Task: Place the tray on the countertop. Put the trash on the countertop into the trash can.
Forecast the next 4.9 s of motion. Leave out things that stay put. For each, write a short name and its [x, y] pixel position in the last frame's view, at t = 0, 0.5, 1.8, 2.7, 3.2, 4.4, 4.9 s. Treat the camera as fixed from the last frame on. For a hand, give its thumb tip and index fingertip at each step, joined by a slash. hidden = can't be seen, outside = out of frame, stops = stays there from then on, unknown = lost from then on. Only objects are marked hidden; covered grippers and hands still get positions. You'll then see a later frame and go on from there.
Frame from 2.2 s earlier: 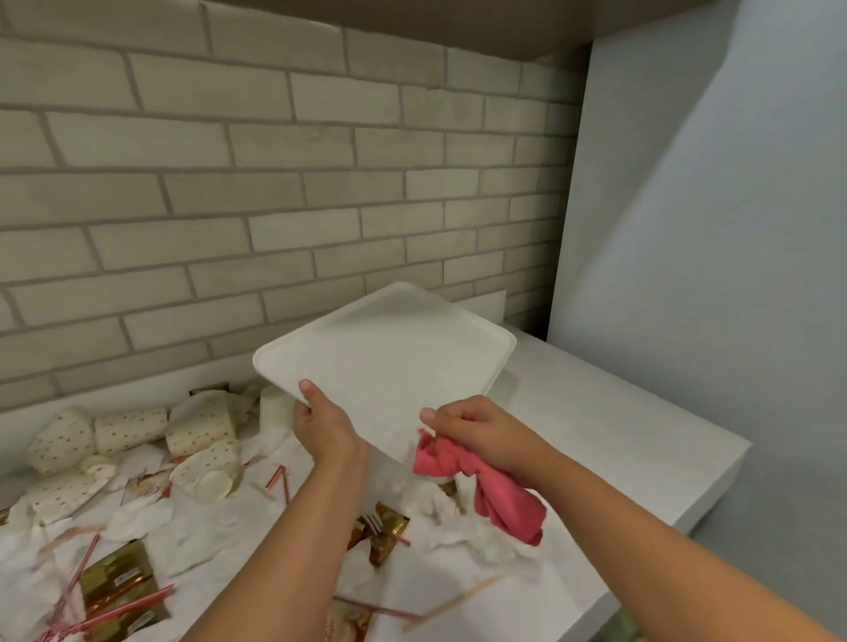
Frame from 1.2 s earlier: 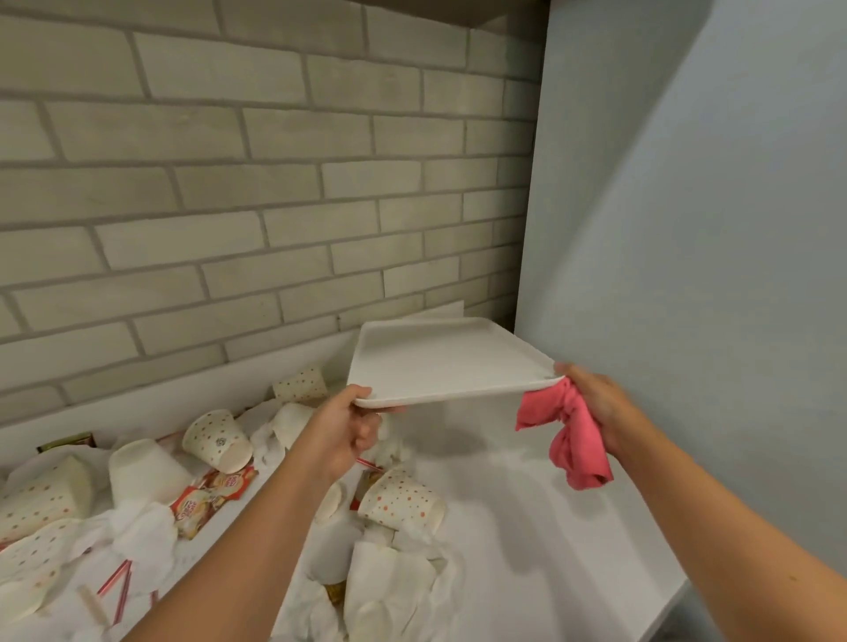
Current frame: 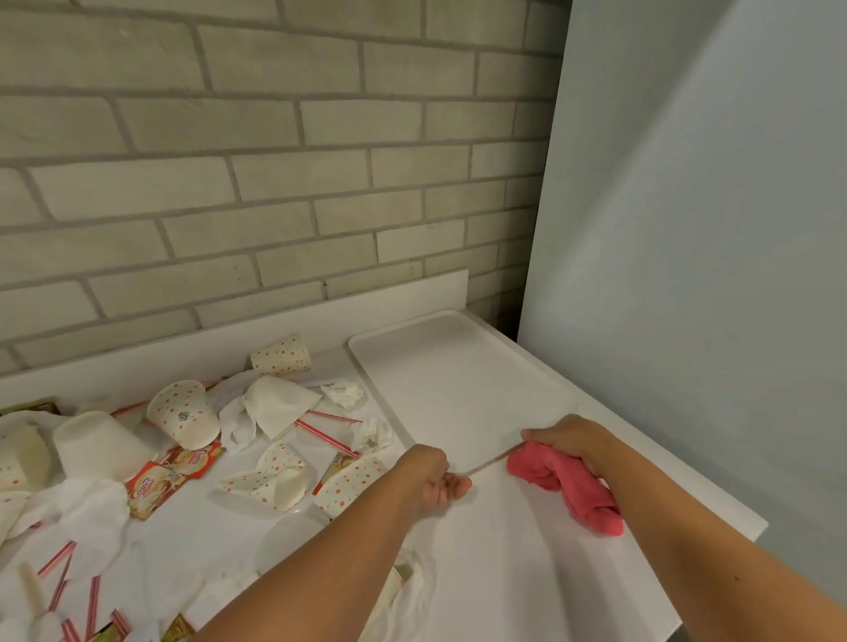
pink cloth: [572, 483] [575, 535] [589, 536] stops
polka-dot paper cup: [351, 486] [351, 486] [416, 474] outside outside stops
crushed white paper cup: [386, 598] [386, 598] [321, 563] outside outside stops
wad of white tissues: [414, 596] [414, 596] [414, 596] [414, 596] [414, 596] [437, 509] [369, 569]
left hand: [434, 466]/[448, 472] [431, 444]/[431, 442] [303, 531]/[297, 544] outside outside [248, 627]/[278, 627] [305, 572]/[302, 561]
right hand: [524, 435]/[541, 456] [539, 457]/[556, 446] [401, 518]/[451, 451] outside outside [470, 561]/[440, 524] [349, 591]/[323, 581]

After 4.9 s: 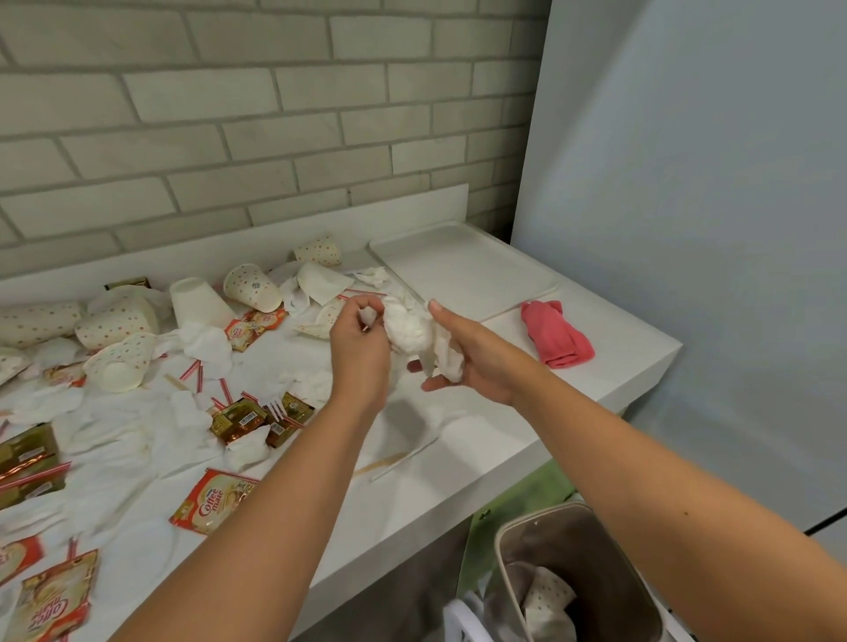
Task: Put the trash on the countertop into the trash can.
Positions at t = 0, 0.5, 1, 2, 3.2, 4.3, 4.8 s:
wad of white tissues: [421, 336] [532, 340] [634, 374] [557, 610] [557, 610] hidden hidden
clear plastic fork: [421, 446] [421, 446] [460, 427] [600, 418] hidden hidden hidden
wooden stirrer: [377, 465] [377, 465] [377, 465] [377, 465] hidden [324, 475] [324, 429]
left hand: [387, 325]/[389, 308] [406, 337]/[409, 327] [452, 428]/[436, 424] [567, 406]/[559, 418] [406, 417]/[407, 414] [277, 464]/[291, 467] [306, 451]/[305, 461]
right hand: [422, 308]/[400, 323] [520, 341]/[523, 335] [630, 393]/[603, 367] [578, 497]/[566, 477] [504, 474]/[502, 488] [367, 447]/[373, 456] [378, 417]/[365, 427]

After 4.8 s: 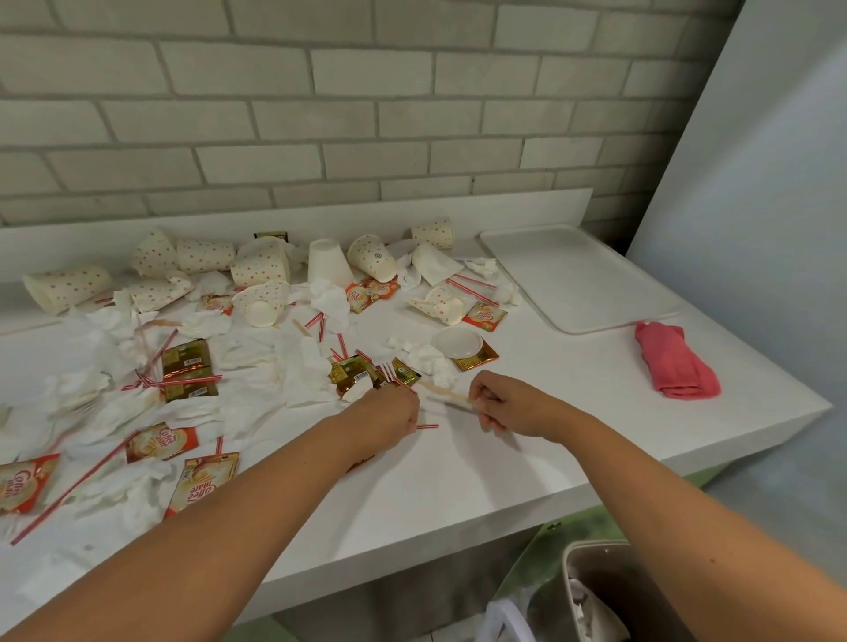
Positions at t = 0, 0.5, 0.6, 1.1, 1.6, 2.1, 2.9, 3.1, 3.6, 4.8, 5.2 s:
wooden stirrer: [446, 398] [469, 384] [468, 365] [363, 360] [297, 348] [296, 343] [343, 381] [348, 392] [350, 416] [678, 520] [643, 554]
red striped straw: [423, 426] [440, 407] [431, 368] [360, 312] [281, 339] [270, 361] [322, 377] [330, 389] hidden hidden [672, 574]
orange Coffee-mate packet: [344, 460] [344, 460] [344, 460] [344, 460] [344, 460] [344, 460] [344, 460] [344, 460] [341, 466] [658, 576] [637, 628]
white plastic fork and red straw: [389, 375] [389, 375] [389, 375] [389, 375] [389, 375] [380, 364] [380, 359] [379, 351] [431, 340] [800, 640] outside
small crumpled white tissue: [429, 361] [429, 361] hidden hidden hidden hidden hidden hidden [439, 411] [703, 602] outside
left hand: [410, 415]/[407, 425] [436, 397]/[434, 397] [441, 365]/[437, 374] [377, 315]/[391, 324] [314, 324]/[329, 327] [321, 332]/[332, 337] [366, 423]/[361, 410] [359, 446]/[358, 416] [356, 466]/[349, 429] [642, 547]/[638, 553] [624, 583]/[626, 595]
right hand: [484, 401]/[472, 407] [482, 388]/[463, 395] [474, 376]/[459, 377] [384, 335]/[378, 343] [369, 335]/[377, 323] [376, 345]/[381, 341] [392, 360]/[402, 361] [406, 358]/[403, 352] [417, 363]/[438, 347] [698, 598]/[722, 614] [700, 613]/[720, 638]

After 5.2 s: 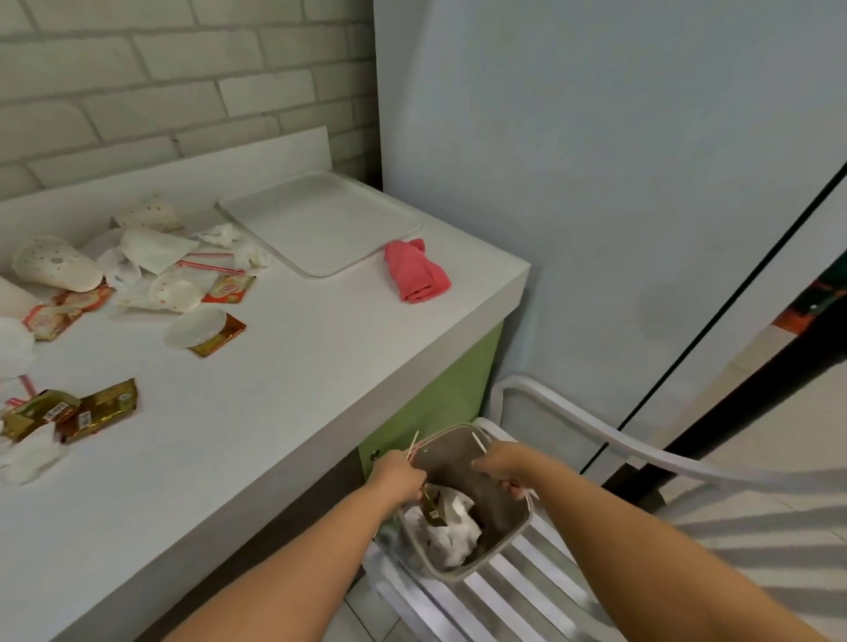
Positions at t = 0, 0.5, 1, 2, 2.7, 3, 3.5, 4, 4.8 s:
wooden stirrer: [412, 446] [418, 479] [453, 449] hidden hidden hidden hidden hidden hidden
red striped straw: [409, 455] [412, 497] [443, 460] hidden hidden hidden hidden hidden hidden
left hand: [417, 475]/[417, 485] [430, 462]/[440, 471] [452, 465]/[450, 450] [280, 382]/[288, 380] outside outside outside outside outside
right hand: [477, 465]/[489, 476] [442, 441]/[442, 457] [469, 424]/[468, 429] [296, 444]/[317, 448] outside outside outside outside outside

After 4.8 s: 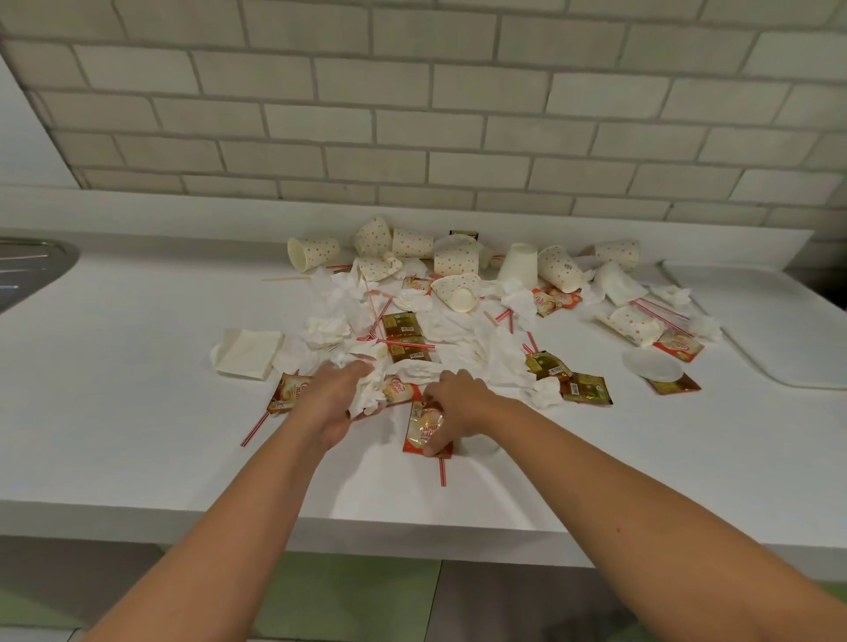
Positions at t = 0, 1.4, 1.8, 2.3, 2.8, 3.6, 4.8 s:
crumpled white tissues: [367, 387] [432, 411] [544, 422] outside outside outside hidden
orange Coffee-mate packet: [426, 429] [485, 420] [601, 449] outside hidden hidden hidden
clear round plastic lid: [474, 441] [494, 442] [609, 478] outside outside hidden hidden
red striped straw: [442, 469] [442, 469] [442, 469] [442, 469] hidden hidden [457, 427]
left hand: [373, 370]/[375, 363] [440, 391]/[435, 380] [547, 404]/[534, 390] outside outside outside [416, 399]/[399, 378]
right hand: [421, 452]/[426, 401] [483, 441]/[482, 395] [604, 446]/[583, 418] outside outside outside [452, 418]/[451, 404]

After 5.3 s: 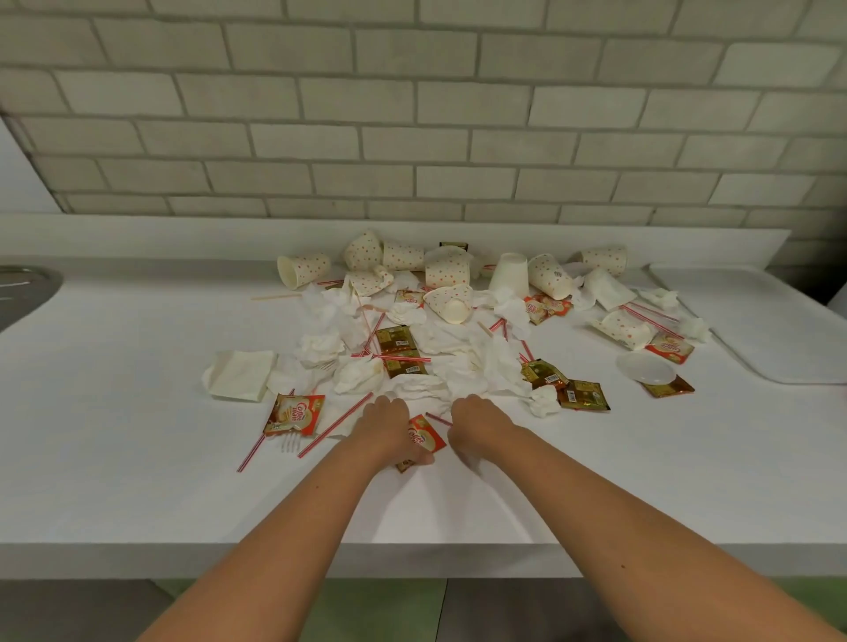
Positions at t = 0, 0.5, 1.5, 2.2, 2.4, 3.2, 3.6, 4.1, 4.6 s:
red striped straw: [442, 421] [426, 403] [413, 387] [443, 374] [455, 377] [565, 393] [639, 407] [726, 454] outside
orange Coffee-mate packet: [421, 439] [404, 411] [398, 430] [408, 407] [421, 408] [544, 421] [622, 435] [716, 475] outside
orange Coffee-mate packet: [294, 414] [294, 414] [299, 415] [414, 384] [425, 385] [529, 397] [597, 408] [676, 450] outside
red straw and white napkin: [335, 425] [335, 425] [335, 425] [337, 427] [369, 416] [463, 382] [490, 416] [602, 435] outside
left hand: [436, 455]/[405, 410] [415, 421]/[413, 399] [304, 411]/[303, 406] [360, 402]/[362, 389] [358, 429]/[357, 409] [439, 416]/[450, 391] [504, 441]/[470, 417] [613, 428]/[583, 438] [824, 581]/[840, 639]
right hand: [458, 424]/[456, 417] [405, 400]/[402, 419] [399, 420]/[401, 416] [414, 378]/[425, 371] [427, 379]/[439, 373] [528, 394]/[530, 385] [592, 404]/[603, 398] [672, 440]/[673, 429] outside

